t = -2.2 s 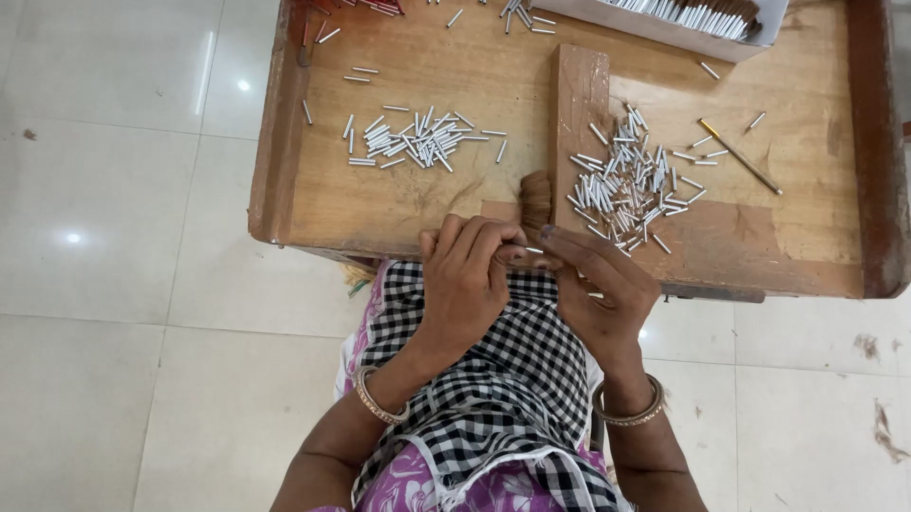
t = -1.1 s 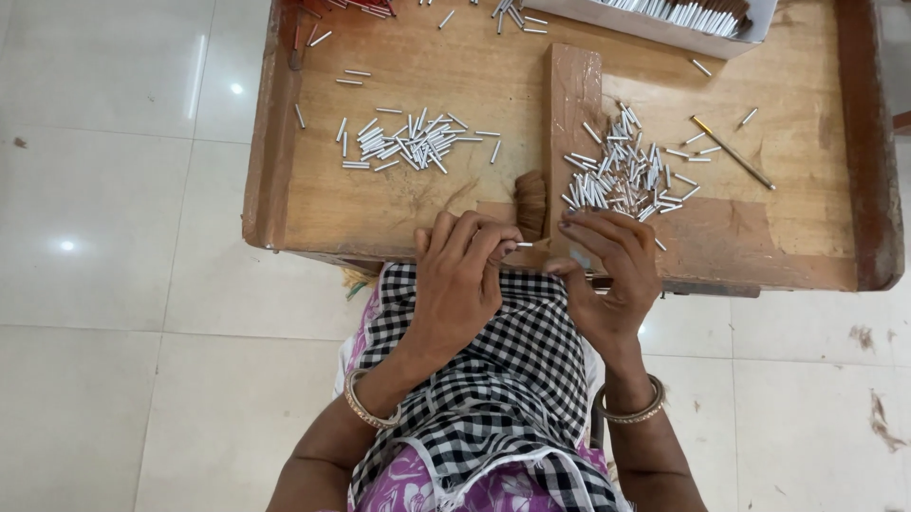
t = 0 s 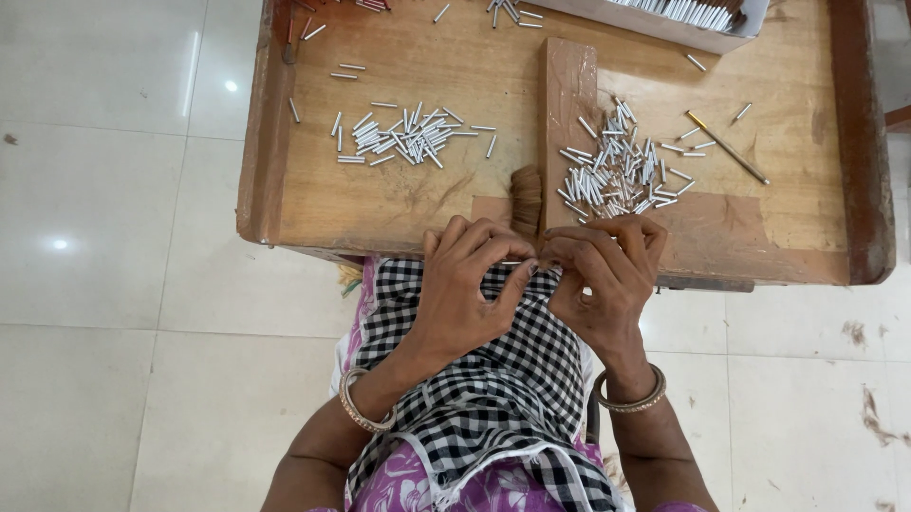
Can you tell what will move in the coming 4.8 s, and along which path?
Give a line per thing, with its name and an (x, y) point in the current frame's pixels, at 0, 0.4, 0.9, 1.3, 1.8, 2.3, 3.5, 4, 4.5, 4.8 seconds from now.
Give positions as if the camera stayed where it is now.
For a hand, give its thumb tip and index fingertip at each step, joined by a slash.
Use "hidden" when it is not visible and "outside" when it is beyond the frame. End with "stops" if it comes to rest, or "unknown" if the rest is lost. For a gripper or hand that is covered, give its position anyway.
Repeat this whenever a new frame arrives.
small silver metal tube: (512, 262) (508, 261) (509, 260) (493, 227) (510, 246) (514, 260) (526, 285) hidden hidden hidden
small tuft of brown bristles: (542, 263) (547, 260) (549, 260) (517, 228) (521, 250) hidden hidden hidden hidden hidden
left hand: (528, 270)/(525, 261) (522, 271)/(519, 258) (523, 265)/(520, 255) (482, 229)/(493, 220) (492, 247)/(488, 244) (502, 259)/(495, 261) (508, 279)/(489, 282) (516, 279)/(493, 219) (514, 279)/(496, 218) (515, 241)/(523, 215)
right hand: (573, 253)/(554, 250) (576, 252)/(558, 245) (589, 254)/(563, 248) (536, 245)/(535, 230) (536, 251)/(528, 229) (545, 265)/(535, 256) (551, 280)/(540, 278) (549, 250)/(556, 235) (531, 238)/(537, 232) (533, 235)/(541, 227)

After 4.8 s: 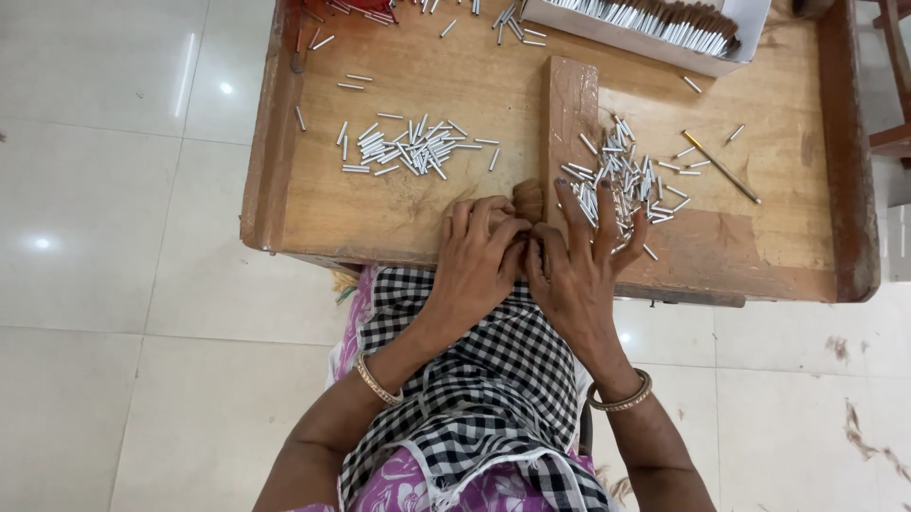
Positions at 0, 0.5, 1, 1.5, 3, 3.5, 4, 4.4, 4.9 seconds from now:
small silver metal tube: hidden hidden hidden hidden (537, 263) (532, 263) (539, 288) hidden hidden
left hand: (517, 247)/(524, 221) (520, 246)/(533, 222) (543, 258)/(536, 254) (525, 261)/(521, 252) (518, 255)/(520, 255) (514, 253)/(515, 251) (520, 278)/(527, 272) (497, 205)/(509, 163) (503, 227)/(507, 182)
right hand: (534, 242)/(542, 234) (558, 253)/(565, 253) (571, 262)/(562, 252) (565, 260)/(552, 251) (558, 267)/(561, 242) (556, 269)/(548, 241) (572, 283)/(556, 283) (540, 236)/(546, 224) (533, 238)/(535, 226)

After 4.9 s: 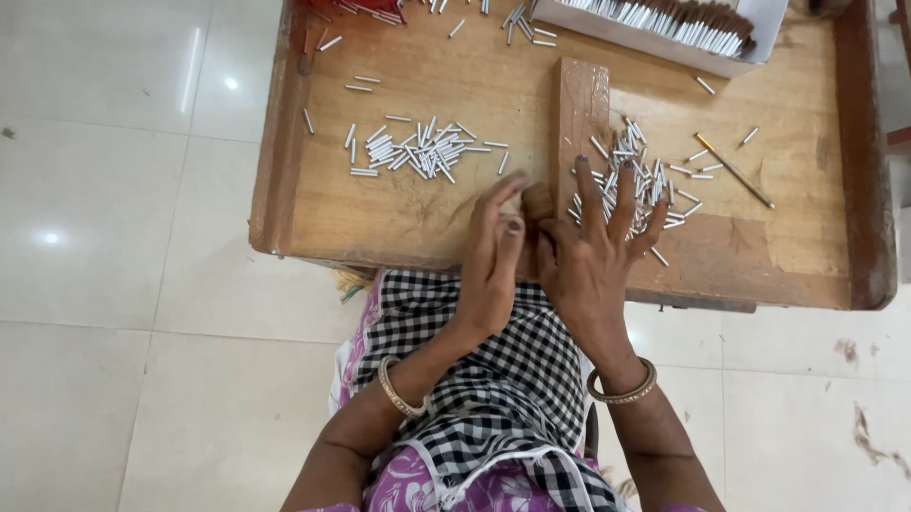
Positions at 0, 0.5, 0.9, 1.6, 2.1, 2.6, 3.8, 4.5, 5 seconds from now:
small silver metal tube: hidden hidden hidden hidden hidden (514, 238) (532, 255) (528, 264) (542, 263)
left hand: (513, 225)/(517, 178) (534, 244)/(537, 223) (532, 236)/(540, 213) (547, 247)/(553, 245) (418, 180)/(417, 171) (504, 238)/(501, 235) (528, 251)/(527, 250) (515, 263)/(521, 261) (521, 264)/(530, 260)
right hand: (543, 236)/(545, 224) (549, 241)/(553, 234) (568, 251)/(572, 238) (597, 250)/(583, 243) (571, 250)/(561, 243) (552, 256)/(550, 253) (572, 269)/(557, 245) (550, 270)/(549, 266) (570, 263)/(559, 262)

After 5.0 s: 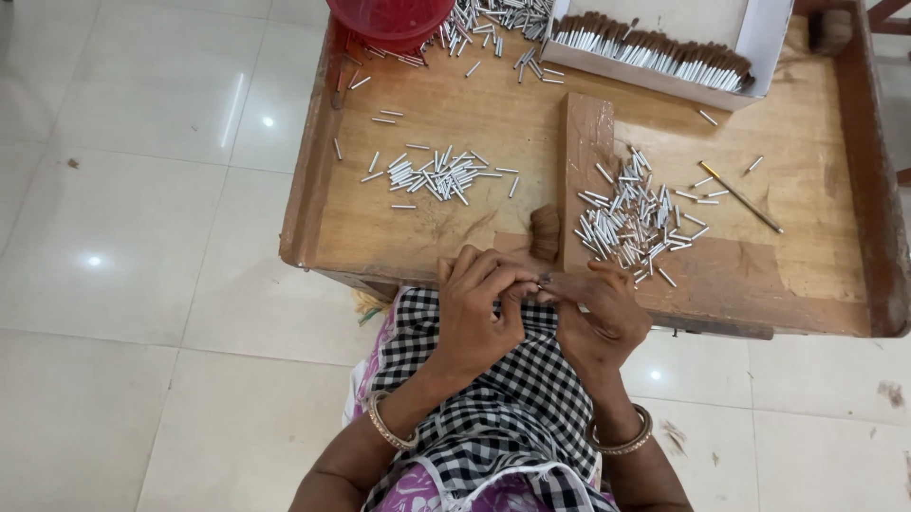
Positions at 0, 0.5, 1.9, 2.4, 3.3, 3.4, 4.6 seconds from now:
left hand: (518, 286)/(525, 281) (520, 288)/(532, 290) (529, 302)/(508, 241) (527, 265)/(526, 249) (533, 279)/(543, 281) (538, 286)/(542, 283) (514, 285)/(514, 280)
right hand: (563, 285)/(552, 283) (572, 293)/(563, 287) (541, 264)/(548, 254) (538, 263)/(542, 254) (583, 281)/(569, 274) (576, 281)/(564, 275) (569, 287)/(554, 282)

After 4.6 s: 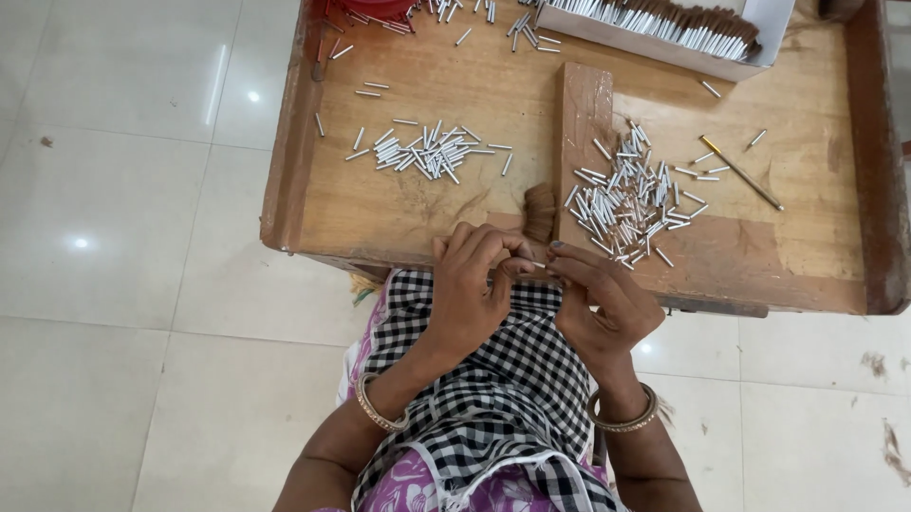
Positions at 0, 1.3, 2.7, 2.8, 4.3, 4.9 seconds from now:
small silver metal tube: (538, 265) (544, 283) hidden hidden hidden hidden
left hand: (519, 261)/(519, 256) (530, 275)/(531, 278) (521, 226)/(530, 196) (526, 243)/(531, 217) (522, 259)/(525, 250) (458, 231)/(461, 221)
right hand: (576, 264)/(561, 258) (569, 285)/(559, 277) (545, 251)/(546, 241) (546, 250)/(546, 237) (573, 268)/(552, 254) (561, 267)/(550, 260)

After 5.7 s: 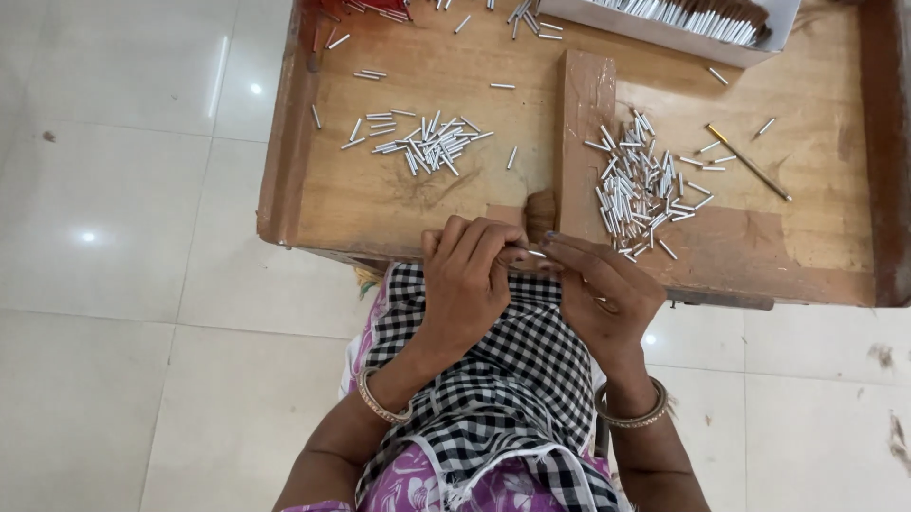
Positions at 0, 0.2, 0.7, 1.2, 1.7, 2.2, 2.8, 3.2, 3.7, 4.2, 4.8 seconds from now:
left hand: (511, 243)/(515, 240) (504, 250)/(516, 239) (509, 250)/(517, 245) (535, 263)/(516, 207) (530, 241)/(533, 217) (546, 243)/(542, 236) (535, 255)/(535, 249) (396, 175)/(386, 164) (519, 256)/(519, 250) (519, 252)/(523, 250) (511, 253)/(517, 247)
right hand: (569, 257)/(556, 244) (565, 261)/(552, 243) (575, 262)/(563, 249) (597, 241)/(604, 223) (547, 239)/(550, 231) (560, 248)/(565, 244) (576, 255)/(561, 243) (566, 247)/(549, 237) (563, 262)/(556, 252) (574, 266)/(562, 252) (563, 268)/(550, 244)

